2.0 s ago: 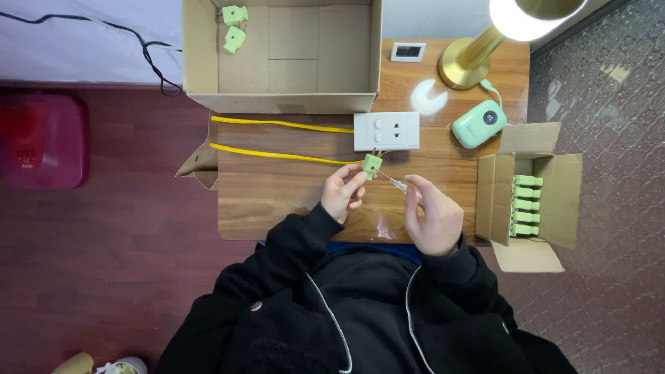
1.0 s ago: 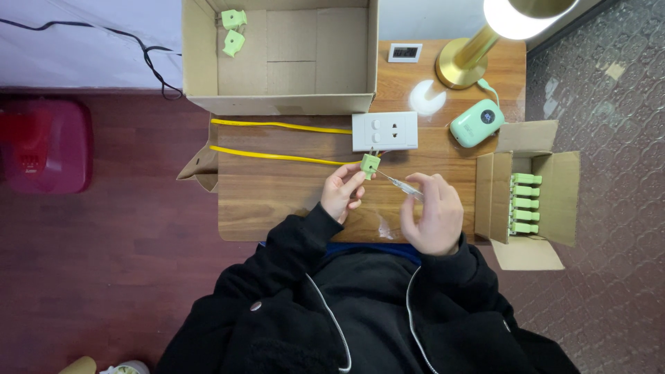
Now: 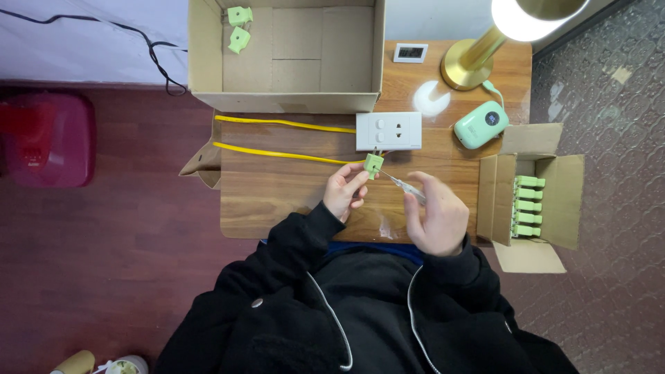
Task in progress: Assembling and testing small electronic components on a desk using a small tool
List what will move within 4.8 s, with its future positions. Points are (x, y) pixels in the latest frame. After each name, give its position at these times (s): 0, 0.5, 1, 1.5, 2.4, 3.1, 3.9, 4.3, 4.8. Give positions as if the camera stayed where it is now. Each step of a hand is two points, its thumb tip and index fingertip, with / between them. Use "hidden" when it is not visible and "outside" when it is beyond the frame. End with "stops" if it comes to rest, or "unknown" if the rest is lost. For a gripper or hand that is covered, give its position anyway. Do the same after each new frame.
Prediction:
light green plug: (373, 164) (373, 165) (374, 163) (374, 165) (373, 166) (372, 163) (417, 147) hidden hidden
small clear-handled screwdriver: (402, 185) (400, 185) (408, 183) (408, 183) (412, 185) (458, 176) hidden hidden hidden
left hand: (369, 172)/(371, 165) (369, 172)/(370, 164) (369, 173)/(370, 165) (371, 174)/(370, 164) (370, 175)/(370, 166) (367, 172)/(368, 163) (414, 152)/(417, 130) (436, 117)/(438, 113) (430, 116)/(431, 122)
right hand: (409, 192)/(406, 175) (414, 189)/(408, 177) (412, 192)/(415, 190) (411, 183)/(422, 197) (411, 187)/(419, 196) (450, 178)/(458, 182) (386, 167)/(392, 151) (391, 162)/(395, 151) (394, 164)/(395, 159)

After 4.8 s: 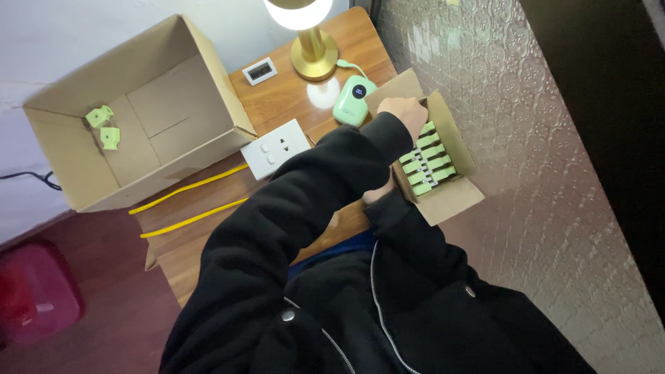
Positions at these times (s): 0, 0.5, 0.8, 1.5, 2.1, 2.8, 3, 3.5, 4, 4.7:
small clear-handled screwdriver: hidden (346, 201) (346, 201) (346, 201) (371, 200) (126, 223) (164, 195) (208, 168) (255, 182) (254, 196)
light green plug: (110, 138) (110, 138) (110, 138) (255, 186) (332, 212) (313, 192) (307, 190) (308, 183) (314, 185) (316, 192)
left hand: (407, 121)/(408, 127) (379, 141)/(388, 129) (285, 102)/(285, 104) (256, 100)/(249, 91) (357, 203)/(356, 181) (361, 194)/(353, 180) stops
right hand: (375, 170)/(376, 165) (387, 164)/(389, 154) (418, 194)/(421, 185) (433, 211)/(434, 202) (399, 179)/(415, 179) (388, 176)/(395, 174) (372, 174)/(379, 171) (361, 172)/(374, 172) (361, 182)/(358, 180) (359, 184)/(361, 168)

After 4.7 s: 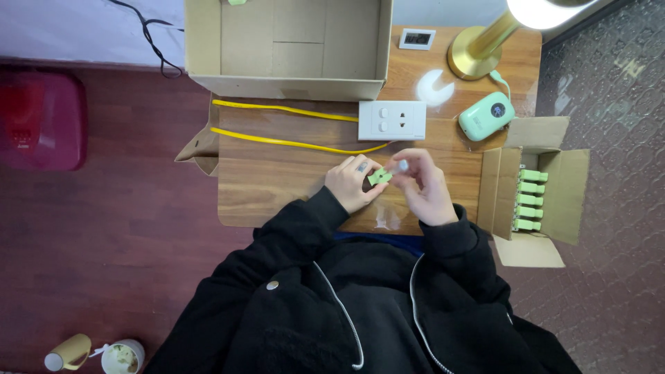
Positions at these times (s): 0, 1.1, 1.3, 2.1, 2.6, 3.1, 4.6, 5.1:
small clear-handled screwdriver: (398, 168) (396, 176) (398, 170) (397, 174) (397, 177) (395, 174) (445, 153) (443, 150)
right hand: (390, 174)/(395, 157) (389, 176)/(385, 173) (404, 169)/(390, 155) (383, 177)/(394, 169) (380, 182)/(397, 170) (389, 181)/(393, 157) (445, 174)/(449, 167) (408, 178)/(406, 163)

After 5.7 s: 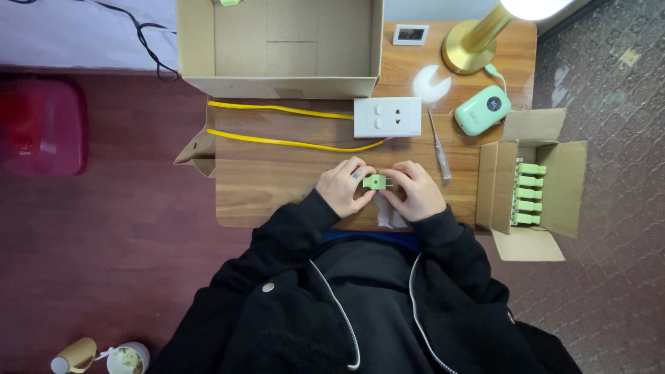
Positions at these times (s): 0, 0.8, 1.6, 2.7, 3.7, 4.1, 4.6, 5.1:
light green plug cover: hidden (385, 163) (403, 159) (411, 153) stops
small metal plug pin: hidden (388, 179) (389, 179) (393, 167) stops
small metal plug pin: hidden (388, 185) (389, 185) (389, 184) (388, 184) (400, 164) stops
left hand: (373, 193)/(373, 174) (375, 192)/(374, 174) (376, 191)/(374, 175) (377, 190)/(374, 175) (376, 191)/(374, 174) (377, 189)/(374, 175) (379, 191)/(376, 173) (370, 150)/(373, 147)
right hand: (381, 190)/(382, 173) (396, 169)/(391, 162) (404, 165)/(402, 157) (401, 171)/(403, 171) (391, 186)/(393, 184) (402, 174)/(404, 173) (389, 179)/(392, 175) (383, 186)/(386, 172)

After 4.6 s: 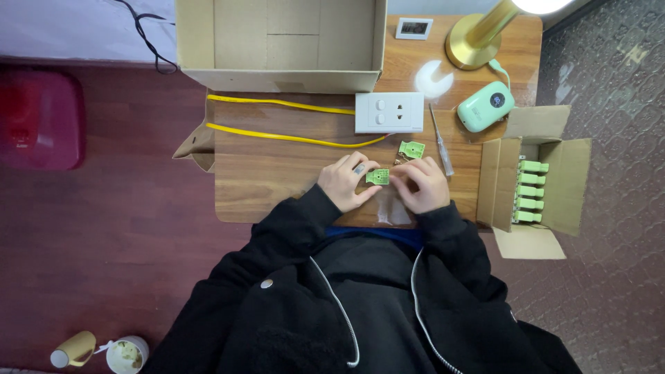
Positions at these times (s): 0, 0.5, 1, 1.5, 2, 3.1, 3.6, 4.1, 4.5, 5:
yellow cable with stripped end: (295, 139) (297, 139) (293, 148) (286, 157) stops
small metal plug pin: (398, 162) (398, 162) (398, 162) (398, 162) (398, 162) (388, 179) stops
small metal plug pin: (402, 159) (402, 159) (402, 159) (402, 159) (402, 159) hidden hidden (400, 156) (398, 159) (386, 173)
left hand: (380, 187)/(377, 169) (372, 146)/(374, 142) (362, 160)/(367, 155) (357, 176)/(360, 175) stops
right hand: (390, 175)/(393, 171) (384, 182)/(387, 168) (382, 184)/(386, 169) (382, 184)/(386, 169) (383, 183)/(386, 169) (398, 176)/(390, 179) (390, 183)/(396, 185) (408, 162)/(402, 157) (404, 163)/(403, 162) (398, 171)/(394, 176)

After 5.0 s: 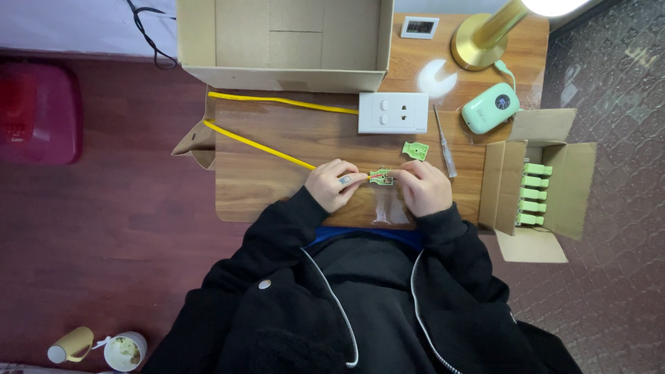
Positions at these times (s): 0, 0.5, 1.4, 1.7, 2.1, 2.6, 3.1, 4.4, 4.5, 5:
light green plug cover: (416, 151) (416, 151) (411, 156) (407, 157) (385, 178) (382, 177) (381, 183) (383, 179) stops
left hand: (362, 179)/(364, 177) (362, 179)/(364, 177) (363, 179)/(364, 177) (363, 179)/(364, 177) (362, 180)/(364, 177) (368, 183)/(367, 176) (380, 188)/(382, 176) (382, 167)/(377, 167) (381, 165)/(376, 169) (381, 173)/(377, 166)
right hand: (402, 172)/(397, 177) (403, 173)/(396, 173) (412, 162)/(418, 148) (405, 166)/(414, 149) (386, 187)/(386, 170) (385, 185)/(386, 173) (390, 183)/(388, 181) (386, 187)/(387, 173) stops

